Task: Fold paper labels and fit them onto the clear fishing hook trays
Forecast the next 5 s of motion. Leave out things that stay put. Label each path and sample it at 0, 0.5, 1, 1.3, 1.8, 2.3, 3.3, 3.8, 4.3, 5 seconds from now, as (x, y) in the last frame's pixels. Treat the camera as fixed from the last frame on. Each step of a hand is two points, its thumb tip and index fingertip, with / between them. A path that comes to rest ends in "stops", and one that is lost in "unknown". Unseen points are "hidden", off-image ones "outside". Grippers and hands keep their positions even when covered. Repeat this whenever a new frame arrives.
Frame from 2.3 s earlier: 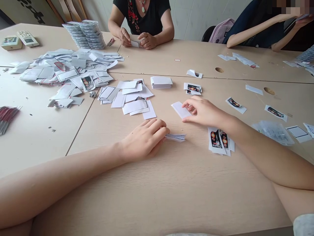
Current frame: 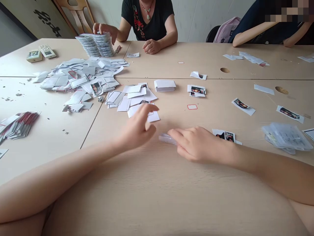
stack of folded white labels: (169, 139) (166, 144) (179, 126) (187, 122) (200, 138) (190, 152) (193, 165) (193, 157) (204, 160) (202, 178)
folded white paper label: (134, 111) (141, 109) (140, 107) (141, 111) (174, 132) (192, 164) hidden hidden hidden hidden
folded white paper label: hidden hidden hidden (132, 86) (153, 97) (170, 111) (176, 131) (172, 120) (185, 171) (185, 152)
paper label with dark picture: hidden hidden hidden (144, 92) (167, 100) (188, 112) (187, 138) (187, 134) (187, 134) (185, 137)
left hand: (153, 125)/(158, 112) (143, 116)/(136, 110) (146, 109)/(137, 103) (148, 114)/(139, 96) (172, 130)/(163, 106) (189, 157)/(181, 120) (173, 142)/(181, 140) (172, 126)/(163, 113) (188, 154)/(189, 141) (176, 162)/(187, 157)
right hand: (181, 145)/(175, 142) (175, 147)/(175, 148) (179, 123)/(174, 122) (188, 120)/(181, 119) (203, 132)/(195, 130) (192, 145)/(182, 141) (197, 159)/(192, 163) (195, 150)/(188, 146) (205, 148)/(193, 144) (201, 162)/(188, 159)

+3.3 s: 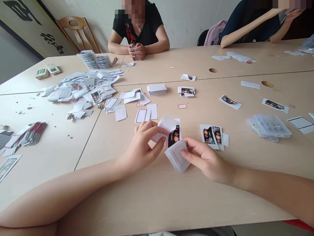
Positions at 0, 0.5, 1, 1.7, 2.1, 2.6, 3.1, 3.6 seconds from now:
stack of folded white labels: (178, 156) (180, 150) (188, 151) (184, 165) (182, 164) (182, 162) (181, 154) (181, 154)
folded white paper label: (164, 128) (160, 120) (171, 161) (170, 145) hidden hidden hidden hidden
paper label with dark picture: (174, 134) (174, 131) (174, 131) (173, 134) (131, 139) (101, 130) stops
folded white paper label: (120, 113) (120, 113) (120, 113) (120, 113) (120, 113) (120, 113) (122, 120) (125, 118)
left hand: (162, 139)/(169, 136) (160, 124)/(152, 114) (172, 147)/(175, 136) (165, 155)/(175, 150) (139, 160)/(132, 159) (115, 115)/(132, 109) (128, 114)/(124, 115) (130, 122)/(121, 118)
right hand: (181, 151)/(178, 155) (181, 144)/(176, 141) (189, 141)/(179, 139) (184, 153)/(172, 151) (184, 153)/(175, 154) (183, 149)/(175, 150) (182, 146)/(174, 141) (182, 146)/(174, 142)

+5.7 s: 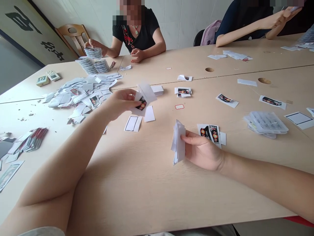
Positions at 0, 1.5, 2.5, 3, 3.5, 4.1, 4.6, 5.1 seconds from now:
stack of folded white labels: (179, 142) (182, 136) (181, 139) (180, 140) (179, 139) (182, 140) (182, 144) (182, 143)
paper label with dark picture: (141, 105) (159, 144) (158, 143) (156, 144) (154, 143) (155, 123) (161, 110) hidden
folded white paper label: hidden (146, 153) (141, 151) (137, 154) (135, 152) (135, 137) (153, 131) (153, 131)
left hand: (141, 103)/(142, 97) (162, 140)/(170, 135) (158, 139)/(168, 129) (157, 140)/(167, 130) (155, 140)/(165, 132) (154, 121)/(154, 120) (160, 110)/(153, 123) unknown
right hand: (181, 137)/(176, 133) (185, 130)/(178, 125) (182, 135)/(177, 129) (181, 135)/(177, 130) (181, 134)/(178, 130) (182, 134)/(179, 131) (182, 136)/(178, 134) (182, 136)/(178, 134)

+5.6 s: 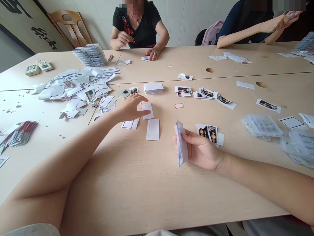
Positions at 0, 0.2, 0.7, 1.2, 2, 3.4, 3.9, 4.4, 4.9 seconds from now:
stack of folded white labels: (181, 143) (181, 144) (181, 143) (182, 142) (177, 146) (174, 135) (179, 133) (178, 136) (178, 136)
folded white paper label: (153, 130) (153, 130) (153, 130) (153, 130) (153, 130) (167, 123) (170, 130) (168, 132) (169, 126)
folded white paper label: (148, 111) (146, 111) (142, 115) (153, 113) (171, 142) hidden hidden hidden hidden
left hand: (148, 112)/(146, 105) (151, 118)/(150, 105) (146, 118)/(145, 110) (147, 117)/(148, 114) (167, 141)/(171, 140) (165, 123)/(158, 123) (168, 132)/(163, 131) (169, 136)/(168, 134) (166, 130)/(161, 129)
right hand: (181, 135)/(177, 134) (181, 134)/(177, 134) (181, 135)/(177, 133) (182, 133)/(178, 132) (178, 134)/(170, 135) (185, 131)/(176, 135) (188, 131)/(181, 134) (187, 136)/(177, 139) (188, 132)/(179, 138)

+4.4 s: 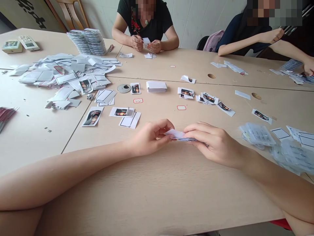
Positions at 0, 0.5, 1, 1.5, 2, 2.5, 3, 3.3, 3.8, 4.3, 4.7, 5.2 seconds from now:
stack of folded white labels: (184, 138) (183, 138) (172, 135) (173, 132) (170, 132) (172, 133) (172, 131) (172, 131) (173, 130) (172, 130) (175, 128) (170, 116)
left hand: (175, 138)/(173, 136) (171, 131)/(166, 130) (172, 142)/(170, 135) (167, 135)/(167, 129) (169, 137)/(170, 121) (170, 137)/(173, 120) (167, 134)/(170, 124) (166, 133)/(170, 127) (167, 133)/(169, 122) (163, 133)/(168, 126) (165, 131)/(165, 130) (162, 117)/(159, 119)
right hand: (193, 140)/(183, 142) (194, 135)/(185, 140) (179, 138)/(172, 136) (183, 139)/(182, 135) (173, 145)/(168, 123) (171, 147)/(171, 119) (182, 140)/(183, 110) (177, 138)/(175, 115) (176, 136)/(179, 121) (180, 135)/(184, 140) (182, 133)/(190, 137) (180, 119)/(178, 121)

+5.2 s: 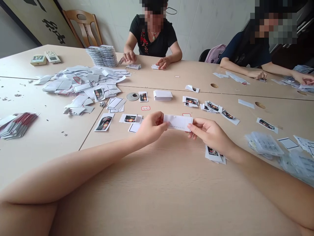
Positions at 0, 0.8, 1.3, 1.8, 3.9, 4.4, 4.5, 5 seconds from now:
stack of folded white labels: (178, 123) (162, 104) (165, 106) (166, 103) stops
bunch of clear fishing hook trays: (300, 168) hidden hidden hidden hidden hidden hidden (257, 175)
left hand: (170, 123)/(167, 125) (165, 133)/(166, 119) (166, 135)/(168, 121) (166, 135)/(168, 121) unknown
right hand: (187, 125)/(185, 128) (169, 108)/(170, 106) (174, 106)/(177, 106) (163, 102)/(162, 96) (249, 129)/(257, 112) unknown

